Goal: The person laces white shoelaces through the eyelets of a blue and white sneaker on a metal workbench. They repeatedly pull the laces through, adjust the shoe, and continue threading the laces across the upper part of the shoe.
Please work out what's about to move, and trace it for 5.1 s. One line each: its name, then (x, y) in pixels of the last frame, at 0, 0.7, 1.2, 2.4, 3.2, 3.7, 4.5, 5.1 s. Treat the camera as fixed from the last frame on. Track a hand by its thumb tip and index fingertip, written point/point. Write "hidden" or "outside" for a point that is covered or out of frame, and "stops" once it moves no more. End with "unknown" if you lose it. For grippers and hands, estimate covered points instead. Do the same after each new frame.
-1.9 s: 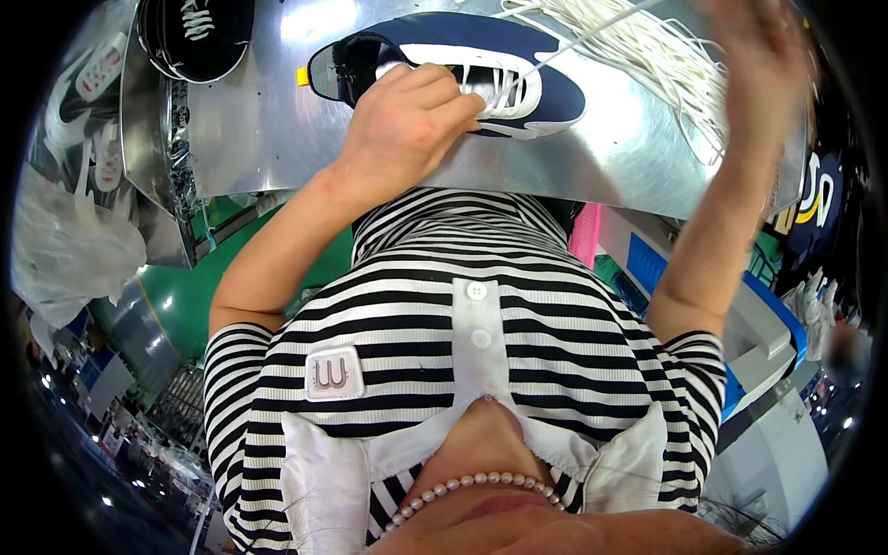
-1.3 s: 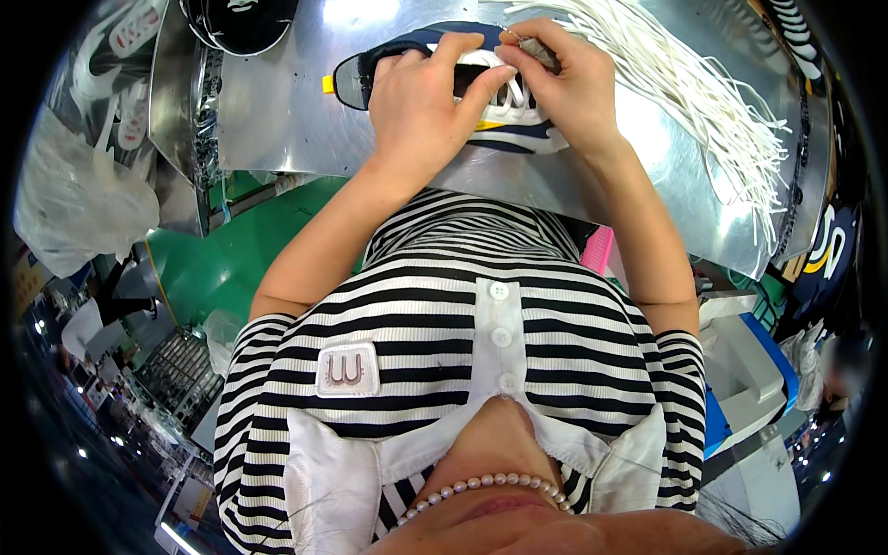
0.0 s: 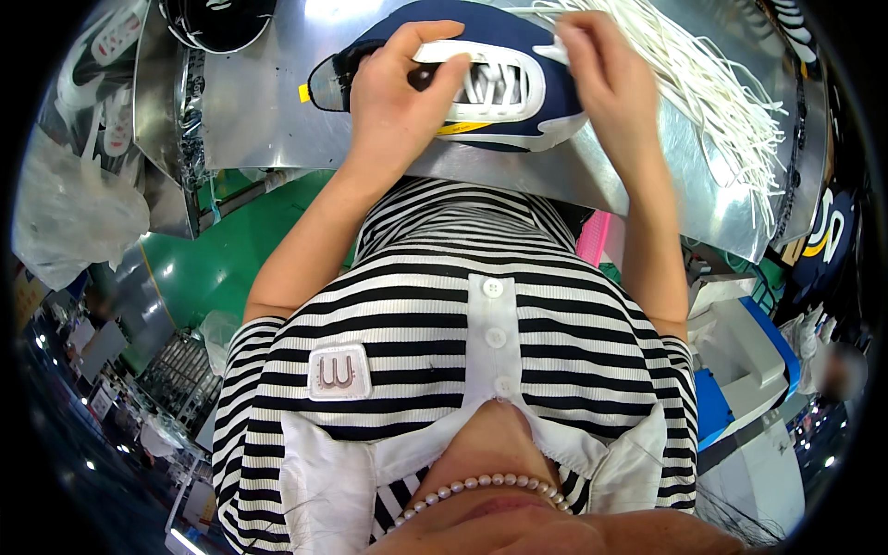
navy and white sneaker upper: (451, 79) (468, 71) (474, 55) (471, 61) (459, 57) (462, 55) (465, 83) (456, 85)
white shoelace: (493, 83) (487, 72) (500, 64) (488, 75) (494, 62) (502, 64) (505, 95) (502, 88)
small metal lacing hook tool: hidden (521, 89) (522, 129) (495, 169) hidden hidden hidden hidden
left hand: (464, 67)/(458, 36) (490, 72)/(495, 30) (486, 36)/(478, 3) (465, 35)/(471, 17) (480, 89)/(461, 65) (481, 108)/(477, 83) (454, 109)/(468, 106) (370, 154)/(359, 126)
right hand: (547, 46)/(550, 40) (513, 87)/(501, 69) (488, 129)/(484, 114) (450, 188)/(458, 194) (498, 85)/(501, 78) (496, 98)/(509, 98) (541, 57)/(546, 46) (548, 46)/(548, 38)

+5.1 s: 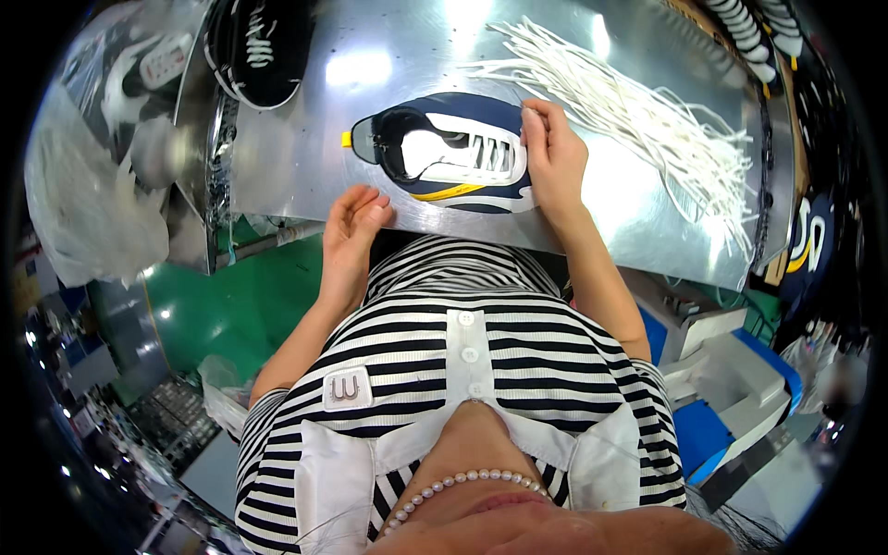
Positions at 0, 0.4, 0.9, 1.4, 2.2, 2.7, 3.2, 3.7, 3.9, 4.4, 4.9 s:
navy and white sneaker upper: (451, 153) (393, 87) (260, 53) (311, 43) (260, 60) (310, 160) (656, 338) (583, 281) (588, 277) (589, 254) (596, 256)
white shoelace: (488, 154) (365, 94) (264, 62) (261, 61) (255, 61) (476, 180) (662, 335) (582, 287) (587, 283) (593, 269) (597, 259)
nested stack of laced sneaker uppers: (259, 42) (259, 42) (259, 42) outside outside (744, 198) (625, 372) (566, 329) (571, 321) (574, 296) (586, 309)
left hand: (378, 210)/(370, 186) (373, 107)/(390, 68) outside outside outside (589, 291)/(634, 230) (611, 408)/(628, 384) (556, 334)/(572, 319) (561, 332)/(582, 313) (564, 297)/(573, 288) (561, 285)/(570, 278)
right hand: (525, 115)/(525, 109) (534, 92)/(531, 85) (548, 80)/(551, 54) outside outside (706, 325)/(756, 324) (574, 395)/(587, 398) (522, 375)/(526, 383) (530, 372)/(534, 382) (552, 329)/(561, 341) (568, 316)/(585, 307)

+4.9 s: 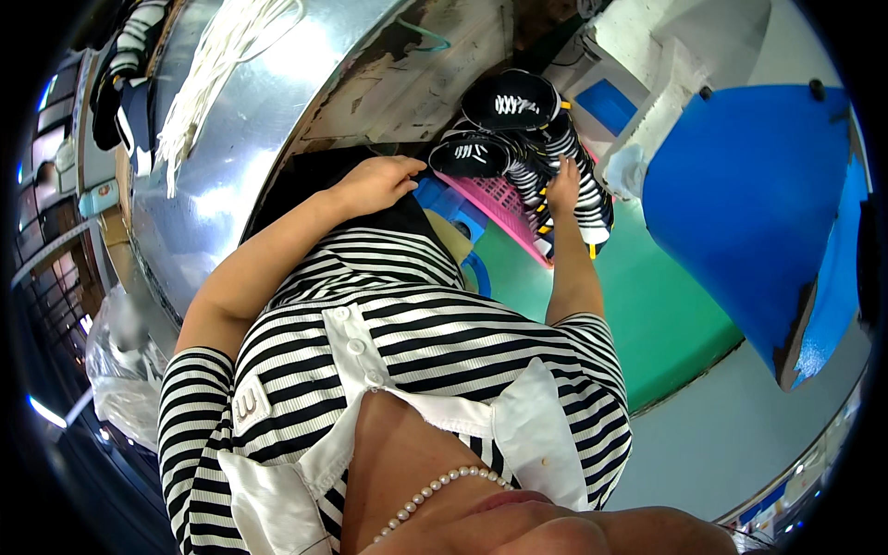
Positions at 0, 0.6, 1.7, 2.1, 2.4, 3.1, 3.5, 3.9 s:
nested stack of laced sneaker uppers: (562, 155) (547, 134) (387, 143) stops
navy and white sneaker upper: (135, 122) (135, 122) (124, 138) (109, 130) (103, 118) hidden hidden hidden
left hand: (411, 186)/(421, 166) (395, 196)/(405, 173) (163, 110)/(132, 100) (114, 117)/(110, 107) (113, 103)/(103, 94) unknown
right hand: (556, 179)/(561, 155) (550, 135)/(550, 126) (382, 124)/(366, 98) (258, 55)/(263, 40) outside unknown

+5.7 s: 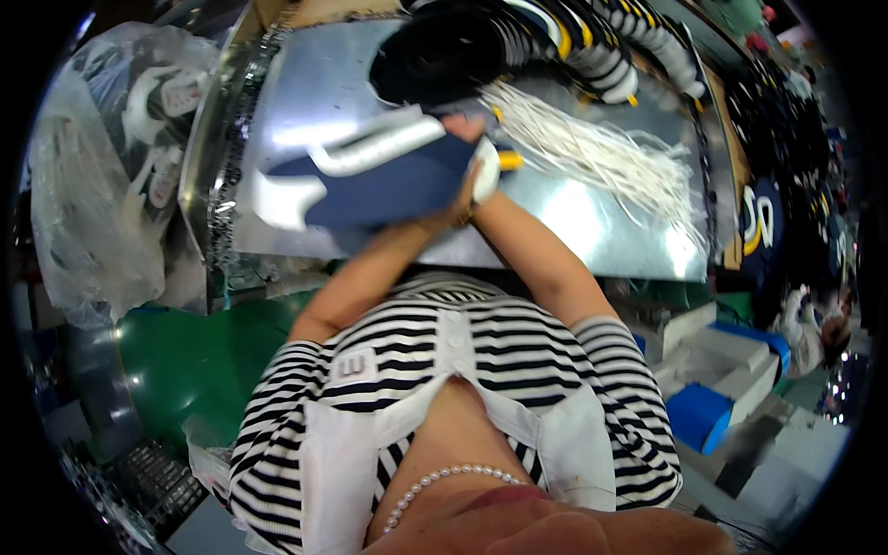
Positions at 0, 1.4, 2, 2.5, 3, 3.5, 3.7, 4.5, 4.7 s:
small metal lacing hook tool: hidden hidden hidden hidden (527, 175) (532, 183) (525, 187) (505, 189) (501, 192)
navy and white sneaker upper: (364, 173) (369, 124) (348, 46) (447, 197) (427, 200) (458, 165) (454, 170) (449, 187) (449, 181)
navy and white sneaker upper: (475, 169) (419, 81) stops
white shoelace: hidden hidden hidden (760, 309) (497, 209) (499, 212) (495, 217) (484, 217) (483, 213)
left hand: (471, 156)/(478, 126) (438, 99)/(436, 66) (384, 46)/(383, 36) (368, 165)/(381, 159) (449, 180)/(439, 196) (482, 154)/(491, 174) (486, 171)/(488, 178) (478, 187)/(477, 174) (479, 185)/(479, 174)
right hand: (409, 137)/(412, 122) (530, 59)/(532, 58) (544, 93)/(546, 88) (845, 340)/(852, 334) (504, 173)/(503, 166) (502, 178)/(517, 164) (495, 183)/(515, 172) (505, 197)/(511, 198) (500, 194)/(508, 189)

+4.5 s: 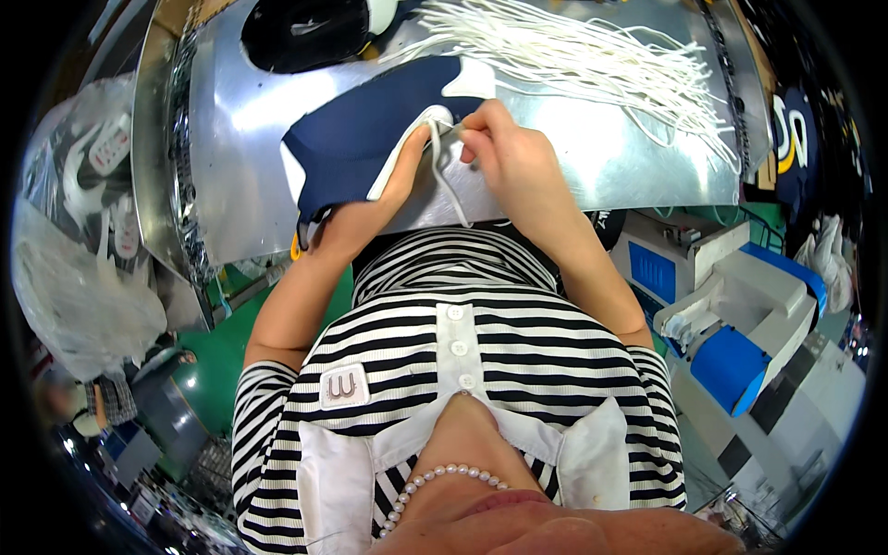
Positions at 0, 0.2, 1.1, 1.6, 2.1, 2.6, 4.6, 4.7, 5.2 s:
small metal lacing hook tool: (455, 129) (452, 133) (535, 61) (531, 95) (525, 133) (496, 93) (511, 114) stops
navy and white sneaker upper: (386, 142) (385, 134) (381, 126) (333, 34) (409, 136) (410, 137) (392, 130) (399, 129) (409, 125)
white shoelace: (440, 166) (439, 162) (461, 141) (474, 143) (489, 146) (475, 140) (449, 199) (451, 189) (440, 186)
left hand: (424, 132)/(419, 115) (423, 130)/(421, 114) (416, 156)/(410, 122) (289, 104)/(281, 83) (422, 163)/(418, 142) (462, 142)/(446, 140) (424, 153)/(426, 156) (398, 125)/(401, 122) (343, 104)/(342, 98)
right hand: (462, 135)/(472, 134) (457, 132)/(468, 123) (504, 67)/(505, 75) (462, 261)/(465, 254) (484, 142)/(471, 135) (462, 99)/(467, 79) (467, 123)/(499, 107) (476, 119)/(504, 111) (473, 127)/(495, 112)

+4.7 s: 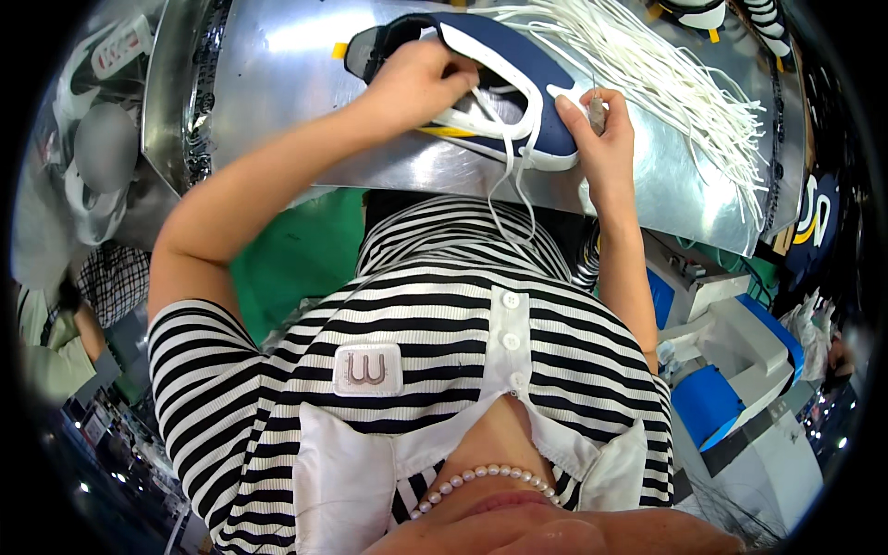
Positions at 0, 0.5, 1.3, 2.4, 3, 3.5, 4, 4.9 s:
small metal lacing hook tool: (597, 111) (593, 112) hidden hidden hidden hidden hidden (529, 148)
navy and white sneaker upper: (469, 86) (485, 86) (540, 96) (519, 103) (504, 100) (494, 94) (490, 96) (510, 98)
white shoelace: (508, 164) (500, 157) (569, 134) (550, 146) (537, 149) (538, 138) (551, 100) (540, 120)
left hand: (472, 82)/(473, 79) (423, 41)/(423, 35) (562, 96)/(572, 92) (539, 106)/(525, 95) (519, 116)/(511, 132) (541, 107)/(530, 90) (440, 110)/(455, 70) (511, 135)/(501, 118)
right hand: (556, 102)/(581, 104) (553, 109)/(573, 102) (593, 128)/(590, 114) (581, 130)/(586, 123) (556, 115)/(565, 99) (556, 73)/(560, 61) (566, 62)/(570, 53) (538, 160)/(545, 149)

